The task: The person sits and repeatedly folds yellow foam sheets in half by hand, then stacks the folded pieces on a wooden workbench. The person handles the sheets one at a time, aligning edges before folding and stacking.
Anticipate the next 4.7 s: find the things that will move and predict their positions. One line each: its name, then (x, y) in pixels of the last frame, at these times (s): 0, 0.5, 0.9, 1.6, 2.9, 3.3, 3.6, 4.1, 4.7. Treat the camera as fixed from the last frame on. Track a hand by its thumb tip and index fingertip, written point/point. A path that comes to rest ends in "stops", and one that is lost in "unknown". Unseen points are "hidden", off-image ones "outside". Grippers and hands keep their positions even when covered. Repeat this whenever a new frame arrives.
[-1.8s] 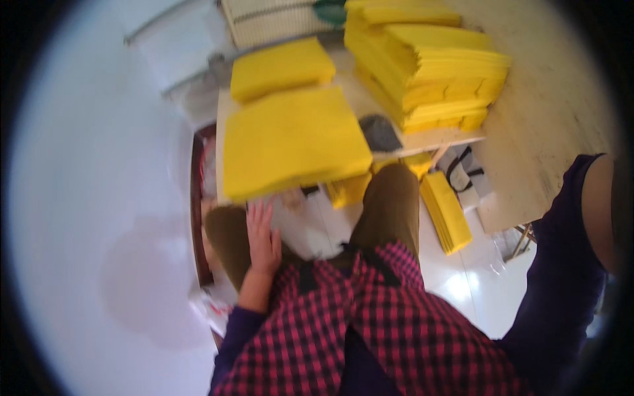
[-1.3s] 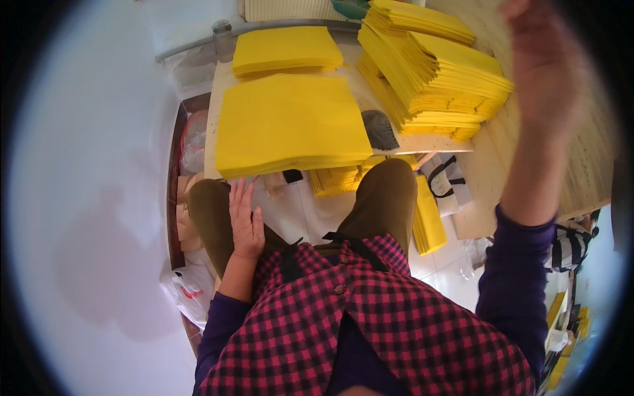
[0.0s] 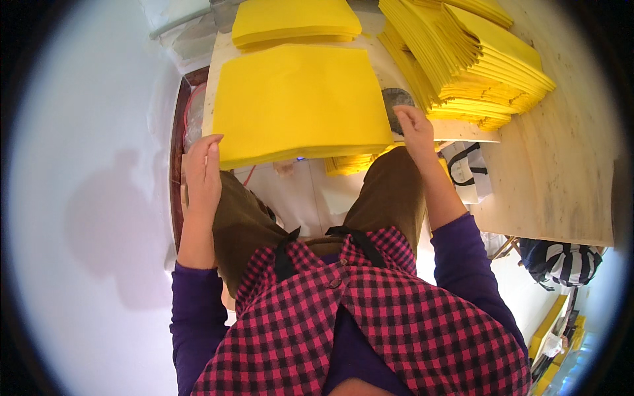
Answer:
left hand: (215, 145)/(219, 137) (243, 102)/(240, 101) (243, 107)/(240, 105) (242, 102)/(241, 98) (234, 108)/(233, 108) (231, 116)/(230, 114) (232, 127)/(232, 115) (235, 141)/(234, 125) (235, 131)/(234, 111)
right hand: (399, 114)/(396, 110) (357, 90)/(358, 90) (359, 93)/(360, 89) (360, 83)/(362, 80) (363, 92)/(364, 88) (367, 95)/(369, 89) (364, 105)/(367, 92) (357, 126)/(363, 105) (410, 124)/(404, 116)

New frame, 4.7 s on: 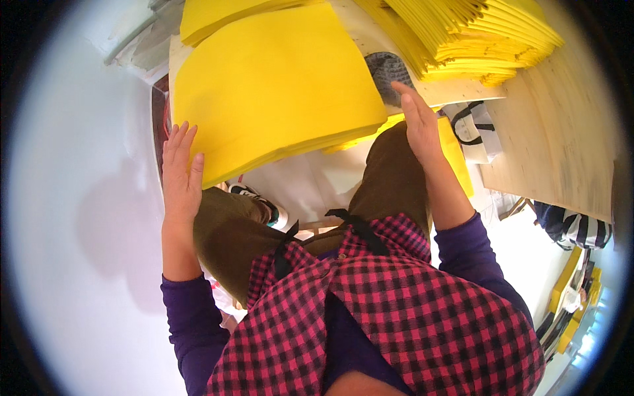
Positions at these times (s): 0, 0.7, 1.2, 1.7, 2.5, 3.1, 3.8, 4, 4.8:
left hand: (200, 150)/(195, 126) (239, 117)/(240, 90) (318, 96)/(318, 78) (317, 109)/(318, 84) (320, 110)/(319, 85) (323, 111)/(321, 85) (329, 117)/(320, 83) (330, 119)/(321, 83) (311, 95)/(308, 75)
right hand: (403, 96)/(395, 85) (398, 95)/(378, 87) (363, 115)/(365, 93) (368, 111)/(362, 94) (373, 112)/(365, 92) (372, 104)/(366, 90) (367, 94)/(366, 79) (363, 79)/(363, 71) (384, 89)/(391, 88)

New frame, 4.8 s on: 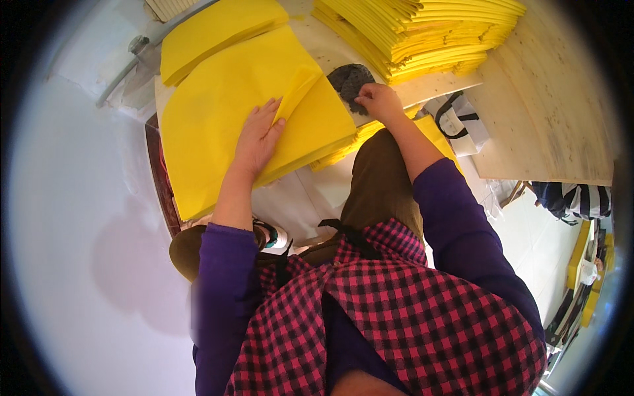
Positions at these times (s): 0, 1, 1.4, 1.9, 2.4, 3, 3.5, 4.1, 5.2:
right hand: (356, 100)/(363, 97) (336, 99)/(338, 97) (326, 88)/(332, 87) (315, 84)/(321, 84) (315, 82)/(318, 84) (314, 80)/(314, 82) (314, 65)/(308, 74) (342, 111)/(338, 103) (318, 87)/(320, 84)

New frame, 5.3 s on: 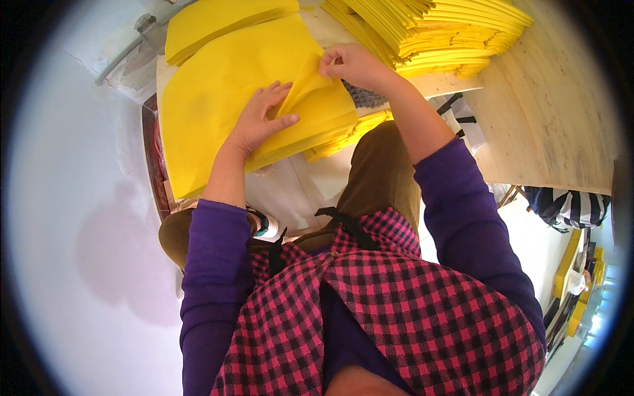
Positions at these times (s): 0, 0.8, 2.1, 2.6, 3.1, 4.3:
right hand: (322, 72)/(325, 70) (344, 90)/(341, 86) (353, 92)/(343, 83) (356, 112)/(342, 99) (352, 109)/(348, 104) (359, 91)/(362, 89)

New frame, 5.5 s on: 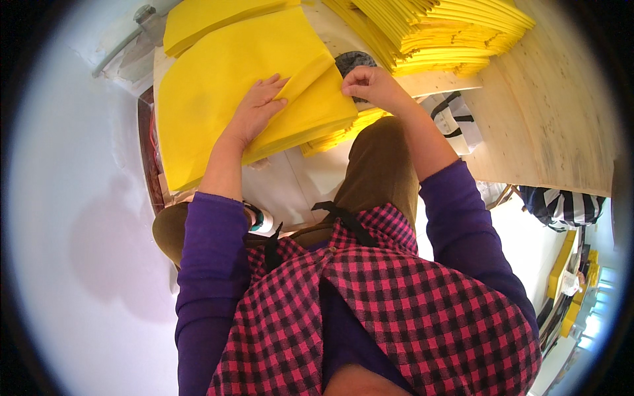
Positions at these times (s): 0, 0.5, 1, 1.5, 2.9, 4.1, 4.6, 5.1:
right hand: (345, 91)/(345, 89) (335, 74)/(338, 74) (333, 72)/(334, 73) (326, 64)/(323, 59) (344, 98)/(345, 92) (331, 55)/(324, 50) (342, 102)/(341, 95) (350, 103)/(349, 94)

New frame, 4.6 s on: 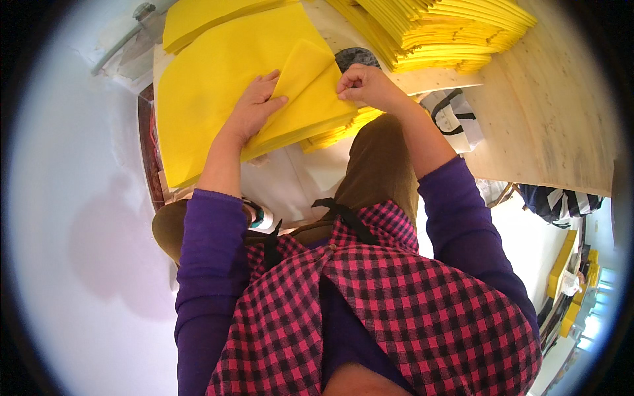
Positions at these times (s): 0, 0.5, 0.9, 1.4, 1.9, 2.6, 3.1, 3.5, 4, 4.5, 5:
right hand: (342, 98)/(341, 91) (350, 99)/(349, 89) (346, 95)/(348, 90) (362, 79)/(365, 79) (349, 97)/(348, 91) (336, 73)/(340, 74) (328, 62)/(328, 65) (335, 56)/(326, 60) (345, 78)/(331, 47) (337, 88)/(331, 53) (329, 79)/(323, 68)

